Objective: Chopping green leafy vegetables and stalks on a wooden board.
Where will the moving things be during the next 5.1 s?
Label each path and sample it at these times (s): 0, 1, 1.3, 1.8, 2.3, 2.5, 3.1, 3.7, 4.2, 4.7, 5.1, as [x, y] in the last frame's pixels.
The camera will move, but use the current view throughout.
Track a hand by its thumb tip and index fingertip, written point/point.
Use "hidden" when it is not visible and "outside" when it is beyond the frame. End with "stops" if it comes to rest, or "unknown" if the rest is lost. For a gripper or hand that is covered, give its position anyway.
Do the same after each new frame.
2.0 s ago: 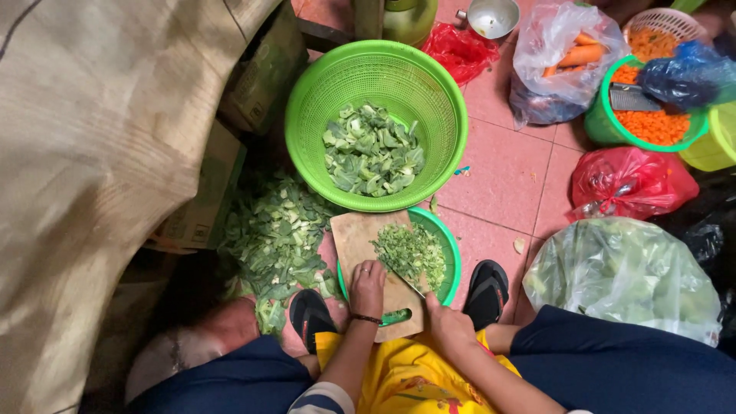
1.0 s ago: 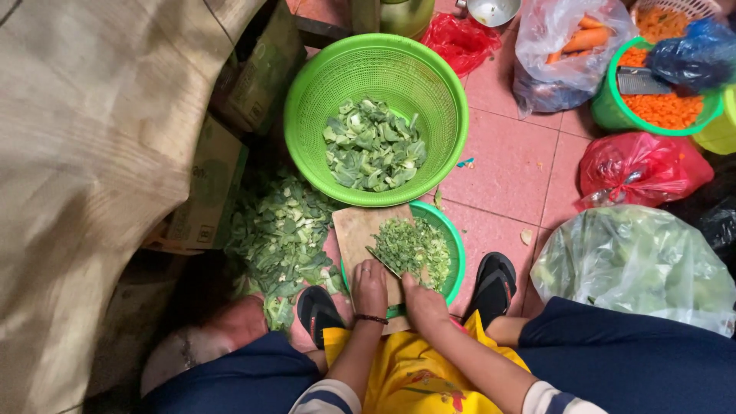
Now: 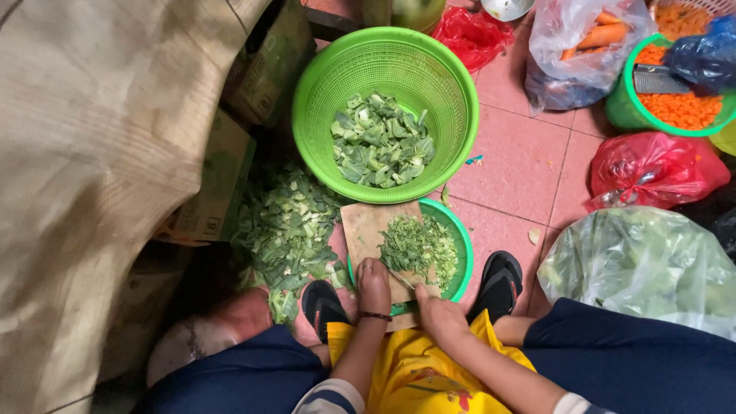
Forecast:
red-handled kitchen knife: [406, 283] [408, 286] [405, 292] [391, 294] [396, 281] [410, 274] [439, 265] [429, 291] [417, 299] [413, 298] [419, 289]
wooden cutting board: [388, 265] [388, 265] [388, 265] [387, 268] [373, 287] [369, 288] [380, 285] [401, 278] stops
pile of finely chopped greens: [415, 244] [415, 244] [415, 244] [415, 249] [424, 254] [451, 250] stops
handful of green leaves: hidden hidden hidden hidden hidden hidden hidden hidden hidden [397, 160] [374, 143]
left hand: [382, 267]/[381, 265] [379, 266]/[377, 265] [373, 266]/[370, 265] [353, 246]/[348, 238] [350, 254]/[343, 244] [342, 254]/[334, 241] [339, 256]/[338, 246] [363, 183]/[353, 167] [421, 183]/[420, 155] [400, 174]/[404, 152] [384, 154]/[384, 136]
right hand: [428, 303]/[425, 295] [428, 307]/[424, 301] [429, 315]/[425, 302] [417, 315]/[412, 300] [411, 307]/[414, 293] [426, 302]/[425, 288] [450, 297]/[450, 285] [450, 314]/[448, 301] [433, 315]/[430, 299] [433, 317]/[431, 307] [436, 311]/[437, 302]

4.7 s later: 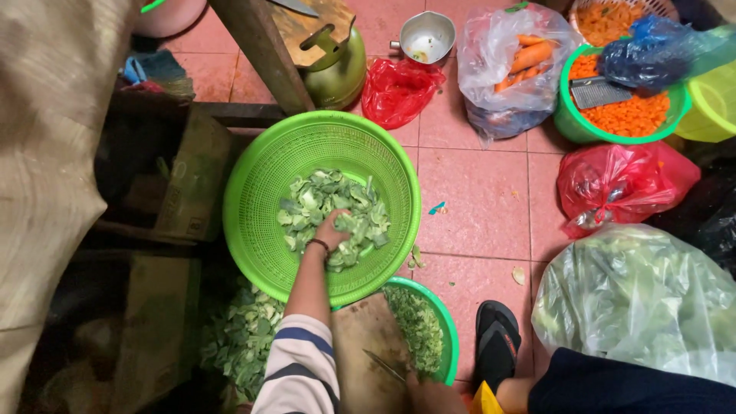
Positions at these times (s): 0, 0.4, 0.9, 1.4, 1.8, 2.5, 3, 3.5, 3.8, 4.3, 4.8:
red-handled kitchen knife: [393, 371] [395, 364] [396, 372] [407, 354] [395, 350] [384, 358] [393, 355] [391, 353] [381, 355] outside outside
wooden cutting board: [370, 360] [370, 360] [370, 360] [368, 392] outside stops
handful of green leaves: [344, 223] [310, 220] [288, 225] [322, 298] [362, 359] [371, 382] [379, 400] [375, 403] [368, 402] outside outside
left hand: [350, 237]/[350, 213] [323, 229]/[319, 209] [304, 230]/[294, 214] [323, 299]/[312, 279] [360, 367]/[342, 357] [363, 373]/[340, 361] [379, 394]/[356, 378] [377, 400]/[363, 377] [359, 383]/[353, 383] [216, 411]/[209, 412] [195, 405]/[191, 398]
right hand: [418, 391]/[414, 376] [417, 387]/[417, 375] [422, 399]/[418, 380] [423, 378]/[420, 358] [392, 378]/[407, 359] [396, 388]/[403, 369] [402, 394]/[410, 372] [401, 392]/[406, 371] [388, 394]/[397, 372] outside outside

